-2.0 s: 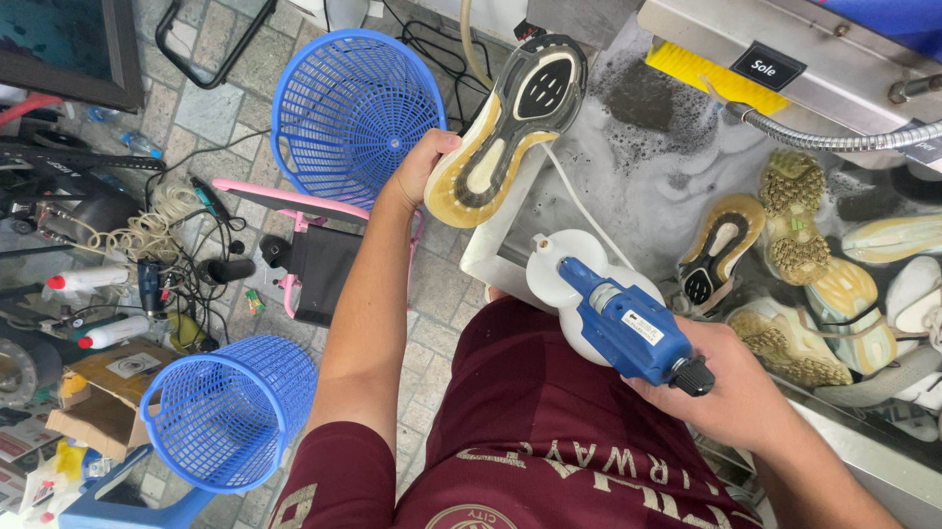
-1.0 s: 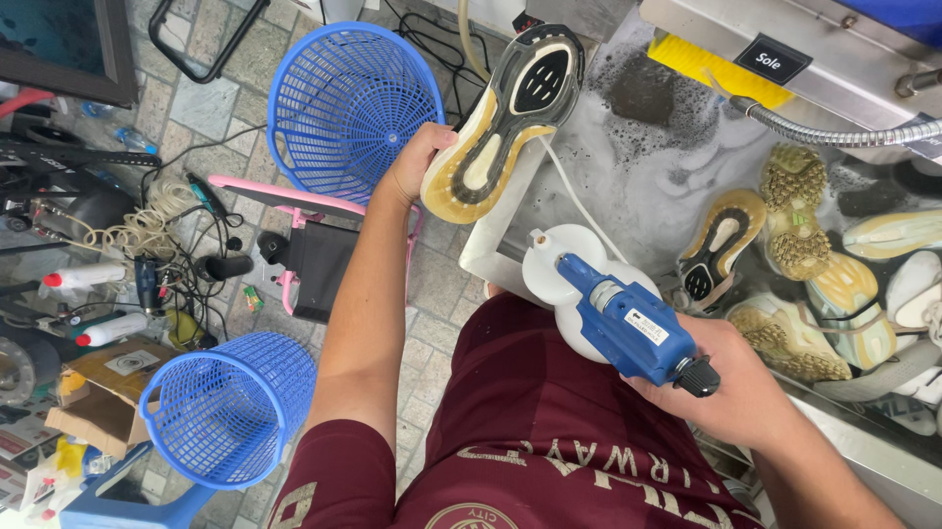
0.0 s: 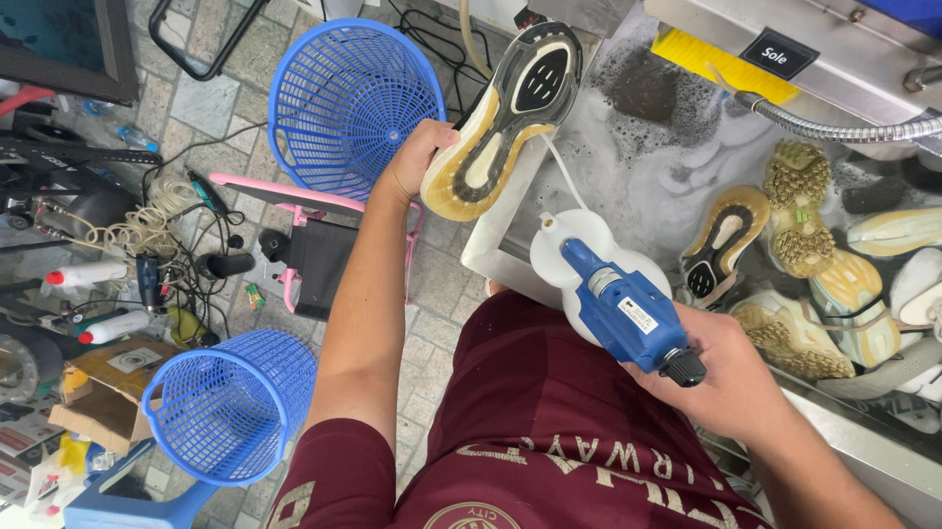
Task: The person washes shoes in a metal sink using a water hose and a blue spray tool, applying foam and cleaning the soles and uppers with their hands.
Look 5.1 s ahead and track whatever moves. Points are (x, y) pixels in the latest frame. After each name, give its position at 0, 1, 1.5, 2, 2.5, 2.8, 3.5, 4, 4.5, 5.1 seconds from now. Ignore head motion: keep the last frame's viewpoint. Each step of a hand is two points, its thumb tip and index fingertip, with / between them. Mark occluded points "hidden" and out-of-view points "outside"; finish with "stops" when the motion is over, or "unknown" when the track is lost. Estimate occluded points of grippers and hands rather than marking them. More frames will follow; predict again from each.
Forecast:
black sneaker with tan and gray sole: (503, 121) (503, 122) (501, 120) (501, 117) (504, 115) (504, 115) (505, 111) (506, 117) (506, 116) (502, 101)
blue spray gun with white bottle: (618, 303) (610, 297) (605, 302) (602, 302) (599, 300) (598, 301) (600, 302) (609, 301) (611, 295) (615, 307)
left hand: (452, 131)/(459, 159) (455, 133)/(451, 160) (459, 137)/(454, 158) (459, 137)/(453, 157) (459, 136)/(453, 155) (459, 136)/(453, 155) (458, 136)/(461, 152) (455, 130)/(455, 156) (452, 127)/(465, 152) (455, 110)/(483, 125)

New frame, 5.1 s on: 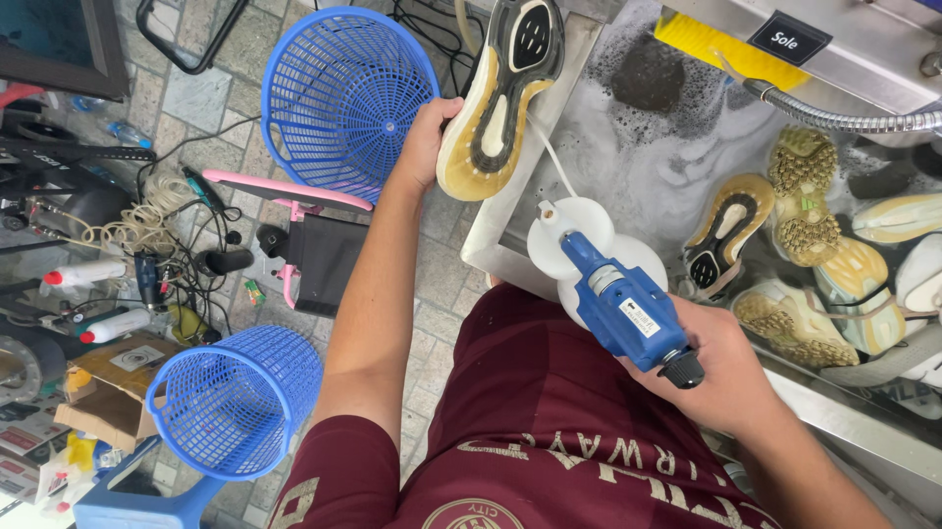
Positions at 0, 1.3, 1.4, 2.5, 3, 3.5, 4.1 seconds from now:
blue spray gun with white bottle: (618, 301) (617, 299) (617, 299) (604, 304) (600, 306) stops

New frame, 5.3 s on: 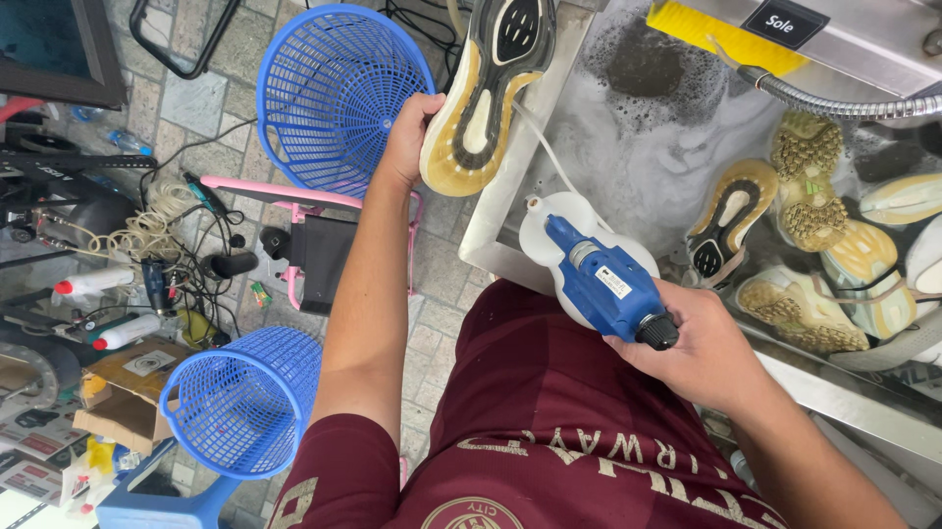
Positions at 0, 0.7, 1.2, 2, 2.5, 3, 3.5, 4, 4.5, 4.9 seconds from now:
black sneaker with tan and gray sole: (489, 88) (491, 91) (496, 96) (500, 105) (501, 108) (500, 119) (502, 130) (504, 131) (509, 138) (509, 139)
blue spray gun with white bottle: (599, 278) (607, 267) (613, 261) (631, 248) (642, 238) (665, 229) (677, 224) (677, 221) (668, 224) (674, 219)
left hand: (435, 98)/(467, 107) (436, 101)/(468, 111) (440, 104)/(469, 116) (446, 113)/(473, 130) (448, 116)/(473, 136) (436, 127)/(462, 143) (438, 135)/(462, 153) (440, 139)/(463, 158) (451, 141)/(468, 164) (453, 145)/(468, 166)
right hand: (613, 345)/(612, 314) (617, 339)/(621, 309) (619, 335)/(619, 302) (629, 323)/(632, 301) (631, 311)/(639, 298) (645, 306)/(649, 289) (651, 299)/(657, 279) (649, 297)/(655, 275) (643, 304)/(649, 279) (647, 298)/(653, 280)

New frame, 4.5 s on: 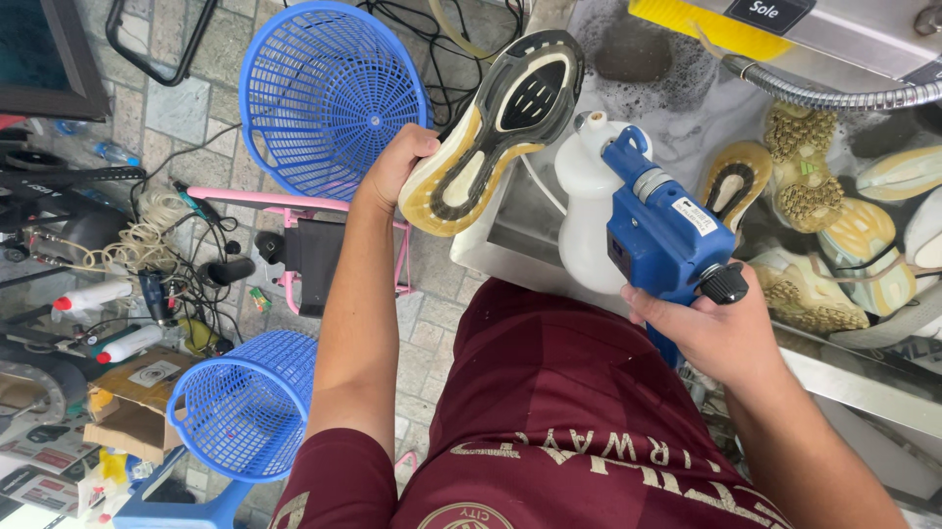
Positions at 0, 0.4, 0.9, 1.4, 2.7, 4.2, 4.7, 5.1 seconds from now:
black sneaker with tan and gray sole: (492, 134) (492, 134) (491, 118) (492, 112) (484, 102) (409, 171) (460, 196) (552, 198)
blue spray gun with white bottle: (655, 217) (661, 211) (623, 239) (613, 245) (577, 273) outside hidden hidden
left hand: (433, 141)/(452, 162) (435, 144)/(452, 164) (432, 131)/(445, 157) (435, 125)/(445, 154) (427, 113)/(458, 127) (364, 193)/(387, 207) (411, 245)/(435, 235) (473, 285)/(513, 246)
right hand: (633, 300)/(638, 274) (637, 293)/(642, 275) (619, 317)/(620, 299) (612, 320)/(613, 299) (595, 345)/(593, 313) (838, 42)/outside unknown

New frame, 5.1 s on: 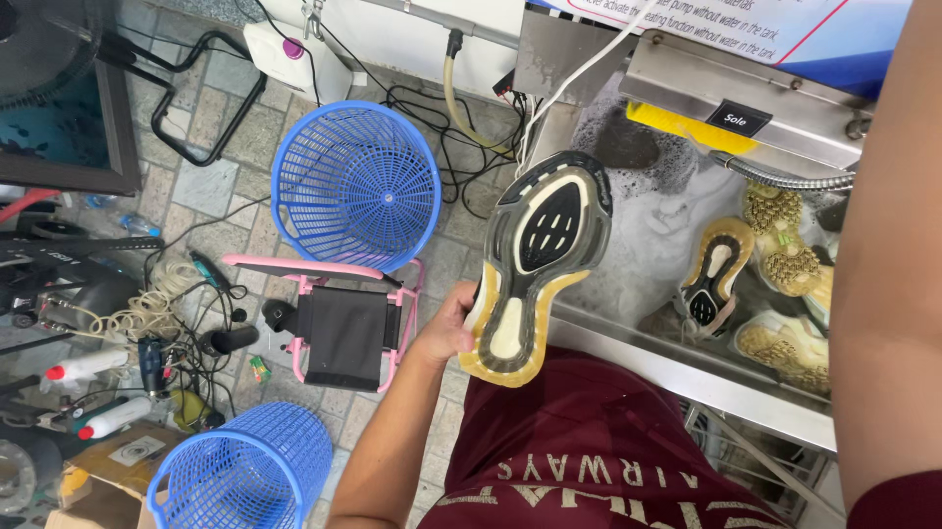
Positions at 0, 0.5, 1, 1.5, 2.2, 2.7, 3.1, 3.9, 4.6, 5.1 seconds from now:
black sneaker with tan and gray sole: (533, 267) (577, 249) (582, 268) (633, 234) (603, 245) (618, 212) (622, 207) (641, 218) (662, 262) (654, 252)
left hand: (467, 340)/(502, 309) (540, 344)/(557, 293) (567, 310)/(599, 297) (584, 282)/(580, 257) (579, 190)/(607, 207) (588, 128)/(620, 146) (590, 101)/(620, 115) (598, 117)/(625, 128) (614, 188)/(647, 196) (620, 198)/(632, 166)

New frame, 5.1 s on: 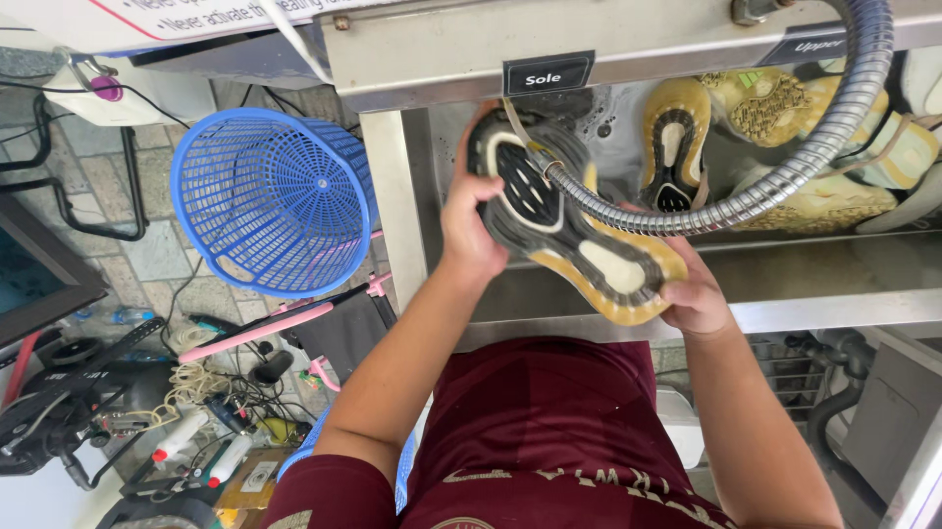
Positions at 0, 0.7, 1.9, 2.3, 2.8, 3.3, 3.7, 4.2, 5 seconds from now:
black sneaker with tan and gray sole: (571, 215) (626, 202) outside (803, 235) (624, 218) (598, 186) (623, 186) (589, 158) (616, 182)
left hand: (491, 181)/(499, 111) (512, 151)/(529, 118) (936, 191)/(899, 113) (764, 202)/(756, 140) (597, 166)/(600, 118) (578, 85)/(621, 82) (592, 107)/(624, 87) (516, 41)/(555, 31) (520, 78)/(572, 72)
right hand: (670, 301)/(627, 219) (780, 217)/(673, 190) outside (909, 294)/(884, 288) (703, 291)/(671, 272) (614, 264)/(592, 236) (639, 250)/(621, 238) (609, 119)/(612, 116) (615, 194)/(622, 199)

